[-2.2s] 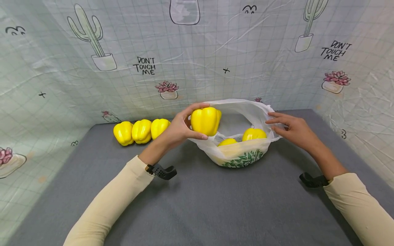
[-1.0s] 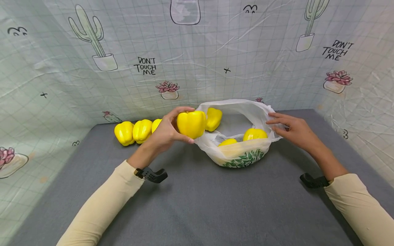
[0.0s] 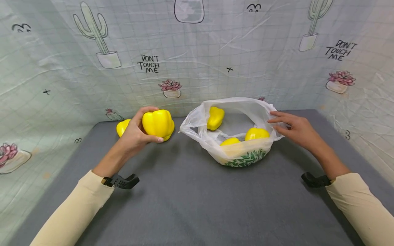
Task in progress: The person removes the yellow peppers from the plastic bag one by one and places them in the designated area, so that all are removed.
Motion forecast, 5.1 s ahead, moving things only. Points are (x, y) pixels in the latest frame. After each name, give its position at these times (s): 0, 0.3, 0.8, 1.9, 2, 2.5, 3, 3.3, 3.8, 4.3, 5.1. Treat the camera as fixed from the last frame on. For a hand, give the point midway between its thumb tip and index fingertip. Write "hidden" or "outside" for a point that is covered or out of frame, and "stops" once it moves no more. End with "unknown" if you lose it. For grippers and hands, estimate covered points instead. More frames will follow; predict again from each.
yellow bell pepper: (157, 124) (146, 126) (133, 130) (121, 140) (120, 142) (119, 147) (120, 151) stops
left hand: (159, 124) (149, 125) (139, 127) (123, 139) (122, 140) (120, 144) (119, 147) (120, 149) (119, 150) (120, 149) (122, 134)

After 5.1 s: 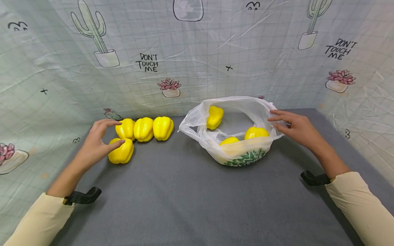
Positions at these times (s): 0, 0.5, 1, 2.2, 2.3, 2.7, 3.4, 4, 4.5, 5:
yellow bell pepper: (230, 143) (230, 143) (230, 143) (230, 143) (230, 143) (229, 144) (229, 134) (231, 119) (235, 114) (236, 110)
left hand: (121, 133) (161, 123) (202, 115) (237, 141) (236, 143) (236, 147) (239, 131) (243, 113) (242, 117) (242, 111)

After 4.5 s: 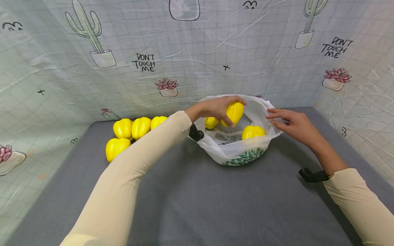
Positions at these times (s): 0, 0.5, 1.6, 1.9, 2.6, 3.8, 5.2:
yellow bell pepper: (233, 113) (234, 109) (223, 117) (219, 119) (206, 121) (173, 128) (152, 135)
left hand: (239, 116) (239, 110) (228, 119) (224, 122) (210, 124) (178, 129) (156, 134)

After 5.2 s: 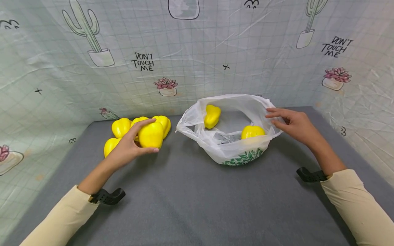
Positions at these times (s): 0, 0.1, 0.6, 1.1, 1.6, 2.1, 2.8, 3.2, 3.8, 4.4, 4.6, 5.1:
yellow bell pepper: (151, 135) (151, 137) (147, 143) (144, 142) (139, 141) (136, 142) (134, 147) (135, 147) (136, 147) (139, 148) stops
left hand: (155, 134) (155, 135) (150, 140) (149, 141) (142, 141) (139, 143) (138, 148) (137, 148) (140, 149) (141, 149) (149, 144) (186, 129)

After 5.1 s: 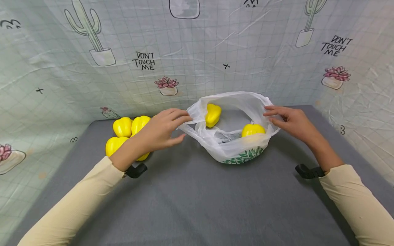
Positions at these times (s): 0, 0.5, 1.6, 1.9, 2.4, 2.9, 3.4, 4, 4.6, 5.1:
yellow bell pepper: (253, 132) (253, 132) (247, 132) (243, 130) (243, 128) (230, 126) (232, 125) (242, 111) (243, 114) (239, 110)
left hand: (187, 127) (232, 123) (248, 132) (252, 130) (245, 130) (236, 130) (242, 129) (246, 120) (248, 120) (243, 111)

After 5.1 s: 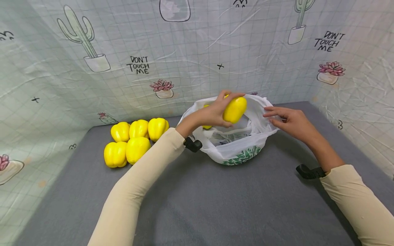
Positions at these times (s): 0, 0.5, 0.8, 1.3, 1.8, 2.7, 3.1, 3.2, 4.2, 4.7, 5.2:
yellow bell pepper: (235, 109) (231, 109) (227, 109) (218, 113) (210, 116) (173, 125) (157, 128) (156, 129) (152, 130) (154, 132) (159, 137)
left hand: (238, 110) (231, 110) (227, 110) (217, 114) (209, 118) (171, 126) (154, 131) (153, 131) (149, 132) (152, 133) (157, 139)

